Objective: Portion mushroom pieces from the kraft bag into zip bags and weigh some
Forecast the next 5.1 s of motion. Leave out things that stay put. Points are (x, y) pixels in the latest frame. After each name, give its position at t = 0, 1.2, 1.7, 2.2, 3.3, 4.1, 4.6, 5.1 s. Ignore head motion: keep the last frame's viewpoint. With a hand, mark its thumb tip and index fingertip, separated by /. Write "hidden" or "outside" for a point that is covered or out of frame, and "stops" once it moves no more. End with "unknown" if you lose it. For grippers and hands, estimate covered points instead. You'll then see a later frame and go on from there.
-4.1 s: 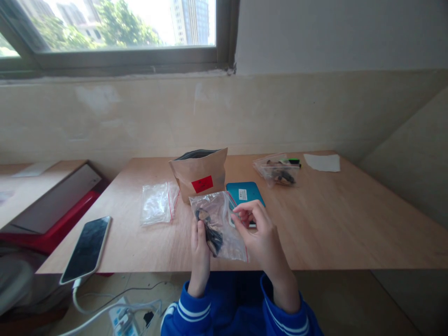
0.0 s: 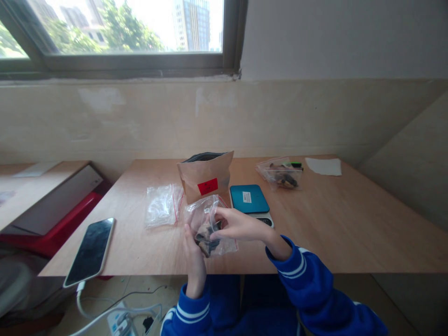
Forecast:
clear zip bag with red seal: hidden (201, 226) (204, 227) (200, 226) (164, 204) stops
clear zip bag with red seal: (283, 175) (283, 175) (283, 175) (283, 175) (283, 175) (282, 175) (291, 176) (242, 215)
right hand: (209, 239)/(206, 226) (212, 164)/(206, 169) unknown

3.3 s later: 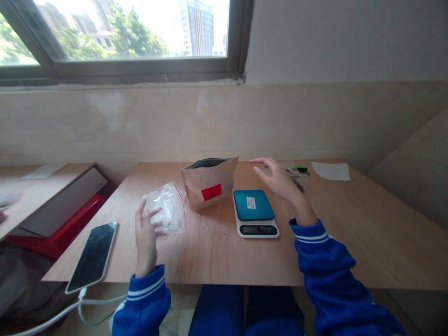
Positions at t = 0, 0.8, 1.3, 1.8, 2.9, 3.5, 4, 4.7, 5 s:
clear zip bag with red seal: (294, 181) (288, 180) (297, 182) (248, 226) (226, 227) (229, 231) (251, 230) (226, 219) (228, 224)
dark mushroom pieces: hidden hidden hidden hidden hidden hidden (250, 232) (222, 233) (223, 236)
left hand: (149, 209)/(146, 201) (178, 206)/(177, 202) (173, 209)/(177, 206) (246, 223)/(252, 234) (227, 228)/(224, 238) (230, 233)/(229, 245) (227, 240)/(225, 256) (211, 222)/(220, 221) (214, 226)/(217, 217)
right hand: (256, 168)/(251, 164) (291, 182)/(288, 181) (305, 179)/(302, 181) (250, 221)/(244, 225) (228, 228)/(234, 235) (234, 228)/(239, 235) (270, 207)/(269, 211) (239, 223)/(240, 222) (224, 237)/(226, 224)

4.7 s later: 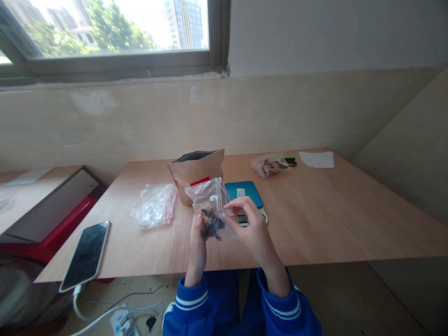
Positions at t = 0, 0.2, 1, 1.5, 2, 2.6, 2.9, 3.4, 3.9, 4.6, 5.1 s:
clear zip bag with red seal: (210, 207) (214, 212) (207, 210) (195, 210) (191, 208) (191, 209) (190, 209) (192, 209) (185, 208) stops
dark mushroom pieces: (212, 223) (213, 225) (212, 219) (214, 179) (196, 146) hidden hidden hidden hidden hidden hidden
brown mushroom pieces: hidden hidden hidden (197, 214) (194, 213) (194, 214) (194, 214) (196, 209) (199, 156) (202, 150) hidden
left hand: (201, 213)/(211, 212) (204, 217)/(208, 209) (201, 217)/(202, 205) (186, 213)/(198, 208) (182, 213)/(194, 209) (182, 212)/(193, 209) (181, 213)/(195, 210) (182, 214)/(194, 204) (169, 216)/(188, 210) (170, 215)/(185, 213) (173, 215)/(188, 214)
right hand: (226, 212)/(227, 210) (214, 226)/(216, 214) (209, 229)/(206, 213) (213, 186)/(217, 169) (204, 154)/(191, 141) (203, 158)/(192, 162) (202, 190)/(192, 200) (198, 217)/(193, 220) (201, 160)/(197, 149) (201, 155)/(193, 142) (197, 157)/(195, 148)

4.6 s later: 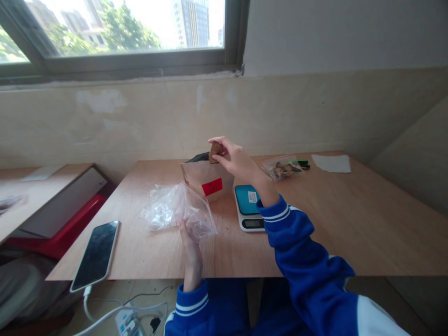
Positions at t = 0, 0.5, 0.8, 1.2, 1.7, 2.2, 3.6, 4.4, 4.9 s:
clear zip bag with red seal: (196, 213) (197, 213) (184, 213) (165, 206) stops
clear zip bag with red seal: (282, 167) (282, 167) (282, 167) (283, 167) (283, 169) (266, 224) (249, 222) (244, 230) (245, 234)
tan and black mushroom pieces: hidden hidden hidden hidden hidden (265, 228) (237, 222) (224, 225) (232, 226)
left hand: (181, 218)/(195, 215) (184, 218)/(198, 217) (175, 214)/(180, 216) (163, 198)/(141, 200) (164, 203)/(165, 200) (243, 228)/(238, 213) (225, 223)/(221, 230) (221, 224)/(227, 220) (221, 223)/(224, 217)
right hand: (214, 157)/(207, 143) (210, 159)/(208, 149) (245, 160)/(241, 158) (273, 180)/(275, 173) (294, 172)/(290, 172) (269, 201)/(265, 205) (256, 208)/(257, 213) (260, 208)/(262, 202) (241, 246)/(227, 216)

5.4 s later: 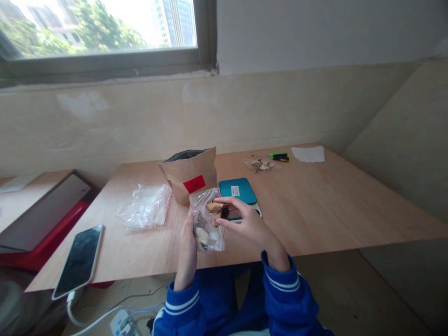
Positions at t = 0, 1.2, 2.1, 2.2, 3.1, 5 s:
clear zip bag with red seal: hidden (195, 215) (194, 215) (194, 215) (191, 217) (176, 217)
tan and black mushroom pieces: (218, 209) (188, 152) (195, 149) (196, 153) hidden hidden
pale and dark mushroom slices: hidden (193, 233) (192, 234) (192, 234) (190, 234) (178, 235)
right hand: (217, 220)/(215, 201) (189, 151)/(180, 150) (193, 150)/(186, 146) (190, 152)/(186, 151) (187, 226)/(182, 226) (199, 159)/(186, 161)

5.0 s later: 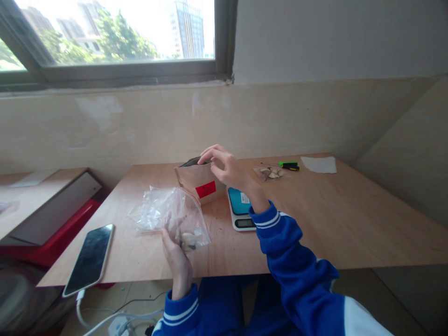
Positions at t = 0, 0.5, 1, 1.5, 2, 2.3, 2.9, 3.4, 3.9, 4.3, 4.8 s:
clear zip bag with red seal: (185, 221) (195, 223) (196, 224) (192, 223) (171, 235) (163, 237) (157, 208) (157, 210) (162, 210) stops
clear zip bag of pale mushroom slices: (270, 173) (270, 173) (270, 173) (270, 173) (270, 173) (270, 173) (270, 173) (271, 170) (276, 211) (248, 240) (216, 232)
pale and dark mushroom slices: (187, 240) (194, 243) (196, 240) (199, 227) (204, 150) hidden hidden hidden hidden hidden hidden
left hand: (162, 226)/(174, 214) (173, 222)/(174, 207) (176, 220)/(180, 208) (172, 222)/(179, 213) (149, 231)/(162, 226) (141, 234)/(152, 226) (136, 197)/(124, 198) (171, 211)/(171, 204) (170, 205)/(179, 205) (238, 239)/(234, 247) (219, 229)/(211, 238)

